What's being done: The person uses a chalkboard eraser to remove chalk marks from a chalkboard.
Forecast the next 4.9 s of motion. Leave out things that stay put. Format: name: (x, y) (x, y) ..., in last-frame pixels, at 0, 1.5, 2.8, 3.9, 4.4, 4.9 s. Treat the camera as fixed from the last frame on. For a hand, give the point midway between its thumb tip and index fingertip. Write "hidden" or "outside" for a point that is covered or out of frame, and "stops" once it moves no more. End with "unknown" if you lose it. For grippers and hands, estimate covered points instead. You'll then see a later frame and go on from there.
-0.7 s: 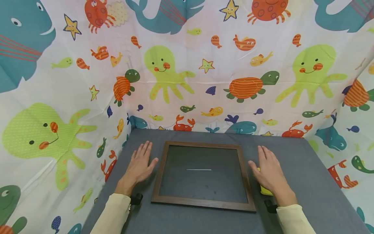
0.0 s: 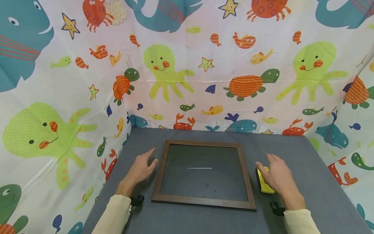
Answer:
yellow chalkboard eraser: (265, 180) (263, 178) (247, 166) (220, 168) (205, 167) (192, 166)
left hand: (159, 154) (166, 161) unknown
right hand: (262, 160) (264, 177) (249, 166) (222, 168) (205, 168) (193, 169)

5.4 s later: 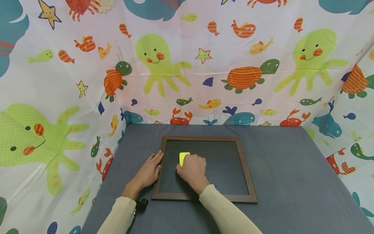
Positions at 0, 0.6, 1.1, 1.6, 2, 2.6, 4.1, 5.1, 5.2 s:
yellow chalkboard eraser: (185, 163) (187, 163) (201, 162) (215, 162) (226, 162) (225, 162) (181, 162) (211, 161) (215, 162)
right hand: (185, 163) (188, 164) (202, 164) (216, 163) (227, 163) (225, 163) (182, 162) (212, 162) (216, 162)

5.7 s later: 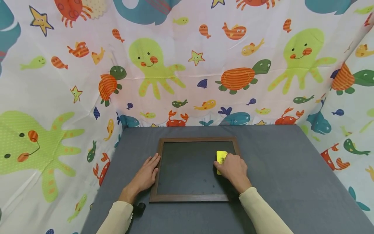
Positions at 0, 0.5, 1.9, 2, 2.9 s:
yellow chalkboard eraser: (221, 162) (222, 162) (244, 154) (251, 155) hidden
right hand: (223, 163) (223, 163) (245, 156) (252, 157) unknown

